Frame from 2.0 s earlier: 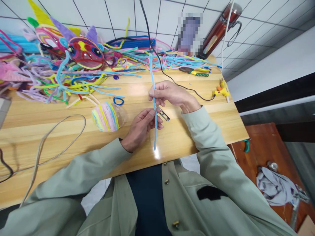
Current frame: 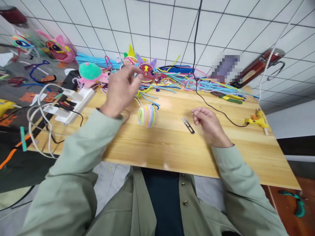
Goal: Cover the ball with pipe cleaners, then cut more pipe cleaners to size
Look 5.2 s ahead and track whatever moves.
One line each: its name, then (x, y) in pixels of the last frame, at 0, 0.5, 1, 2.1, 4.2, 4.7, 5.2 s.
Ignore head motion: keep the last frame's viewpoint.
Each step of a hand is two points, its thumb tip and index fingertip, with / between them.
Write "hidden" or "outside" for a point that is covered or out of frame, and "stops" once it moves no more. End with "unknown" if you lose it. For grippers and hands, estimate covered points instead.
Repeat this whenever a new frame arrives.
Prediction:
long light blue pipe cleaner: hidden (81, 35) (116, 33) (151, 87) (198, 79) (194, 95) (186, 107)
tangle of yellow pipe cleaners: (126, 83) (120, 76) (128, 77) hidden (126, 72) (125, 77) (124, 77)
left hand: (145, 79)/(141, 78) (92, 32)/(95, 49) (131, 37)/(130, 48) (147, 96)/(148, 90) (126, 78)/(128, 73) (124, 73)/(128, 71) (190, 111)/(180, 121)
right hand: (193, 113)/(192, 113) (192, 115)/(192, 115) (183, 101)/(183, 100) (153, 69)/(153, 82) (218, 67)/(210, 82) (208, 78)/(202, 93) (193, 105)/(191, 111)

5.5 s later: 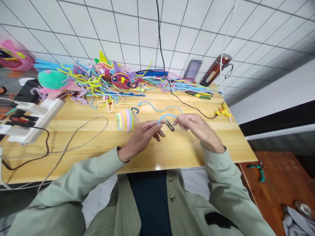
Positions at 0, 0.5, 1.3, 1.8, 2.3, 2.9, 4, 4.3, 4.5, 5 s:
long light blue pipe cleaner: (170, 109) (177, 96) (180, 98) (177, 99) (173, 100) (170, 119) (184, 143) (194, 137) (200, 131) (211, 112)
left hand: (163, 125)/(166, 131) (171, 141)/(169, 149) (174, 134)/(177, 141) (176, 132)/(178, 143) (174, 130)/(175, 143) (174, 111)/(172, 113) (167, 110)/(165, 114) (166, 111)/(166, 115) (169, 112)/(169, 116) (169, 121)/(169, 123)
right hand: (176, 114)/(173, 123) (182, 112)/(175, 119) (182, 113)/(175, 120) (177, 113)/(171, 122) (172, 113)/(167, 121) (174, 132)/(171, 139) (192, 159)/(195, 165) (210, 149)/(211, 153) (218, 137)/(221, 141) (189, 116)/(186, 111)

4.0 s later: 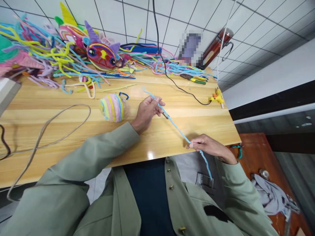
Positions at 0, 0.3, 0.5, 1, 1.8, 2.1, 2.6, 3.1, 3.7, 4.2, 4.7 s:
long light blue pipe cleaner: (180, 131) (190, 124) (195, 117) (207, 98) (198, 90) (194, 98) (188, 101) (187, 100) (192, 100) (194, 100) (196, 99)
left hand: (162, 96)/(160, 100) (161, 97)/(161, 101) (164, 98)/(165, 102) (164, 108)/(164, 110) (167, 110)/(167, 114) (169, 112)/(163, 119) (158, 116)/(155, 122) (158, 106)/(154, 112) (159, 111)/(153, 112) (161, 111)/(157, 110) (161, 108)/(155, 111)
right hand: (188, 146)/(189, 151) (204, 135)/(204, 138) (211, 123)/(213, 127) (184, 102)/(181, 97) (184, 87)/(179, 88) (170, 105)/(165, 107) (162, 115)/(161, 118) (165, 113)/(164, 114) (164, 111)/(162, 108) (163, 112)/(160, 113) (162, 112)/(163, 116)

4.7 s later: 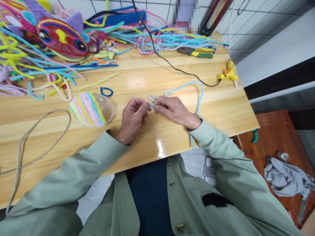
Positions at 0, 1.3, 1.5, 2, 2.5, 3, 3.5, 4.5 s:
long light blue pipe cleaner: (198, 83) (203, 88) (198, 87) (199, 73) (171, 69) (175, 69) (193, 63) (179, 69)
left hand: (151, 102)/(145, 107) (153, 106)/(153, 111) (152, 105)/(153, 109) (161, 116)/(159, 122) (161, 115)/(159, 118) (157, 107)/(154, 111) (158, 107)/(158, 114) (161, 114)/(159, 120)
right hand: (154, 106)/(156, 111) (164, 94)/(168, 96) (164, 88)/(162, 102) (157, 89)/(162, 95) (151, 93)/(154, 91) (144, 95)/(151, 96) (154, 86)/(157, 96) (174, 59)/(172, 82)

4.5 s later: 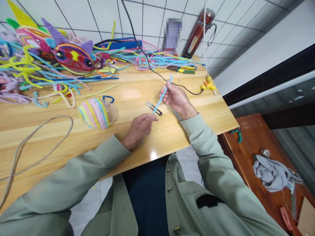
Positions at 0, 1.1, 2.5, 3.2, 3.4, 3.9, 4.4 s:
long light blue pipe cleaner: (170, 80) (177, 97) (177, 95) (175, 96) (179, 93) (181, 85) (172, 86)
left hand: (158, 114)/(156, 121) (147, 119)/(149, 127) (140, 119)/(141, 123) (140, 120)/(138, 131) (136, 117)/(134, 127) (147, 125)/(145, 119) (144, 134)/(146, 133)
right hand: (166, 73)/(165, 90) (145, 99)/(156, 107) (141, 118)/(142, 120) (142, 117)/(141, 119) (152, 104)/(150, 105) (174, 85)/(173, 87) (171, 88)/(168, 87)

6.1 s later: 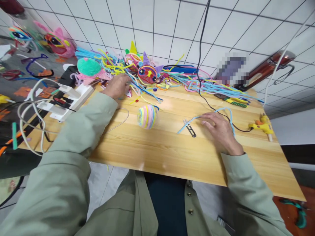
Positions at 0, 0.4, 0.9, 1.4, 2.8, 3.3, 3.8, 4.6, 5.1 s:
dark and light blue pipe cleaner bunch: (148, 93) (149, 92) (154, 89) (171, 75) (233, 83) (218, 85) hidden hidden hidden
bent cream pipe cleaner: (133, 88) (136, 87) (133, 86) (134, 81) (147, 81) (132, 85) (129, 84) (129, 68) (159, 52)
left hand: (132, 84)/(131, 84) (131, 86)/(131, 86) (131, 86)/(131, 87) (131, 81)/(132, 78) (148, 81)/(140, 82) (135, 72)/(133, 76) (124, 79)/(123, 72) (122, 81)/(123, 75) (118, 60)/(121, 67)
right hand: (202, 121)/(199, 119) (162, 97)/(162, 93) (171, 93)/(172, 99) (199, 95)/(204, 104) (261, 100)/(257, 103) (243, 86)/(239, 87) (189, 86)/(187, 85) (141, 80)/(147, 83) (174, 66)/(178, 76)

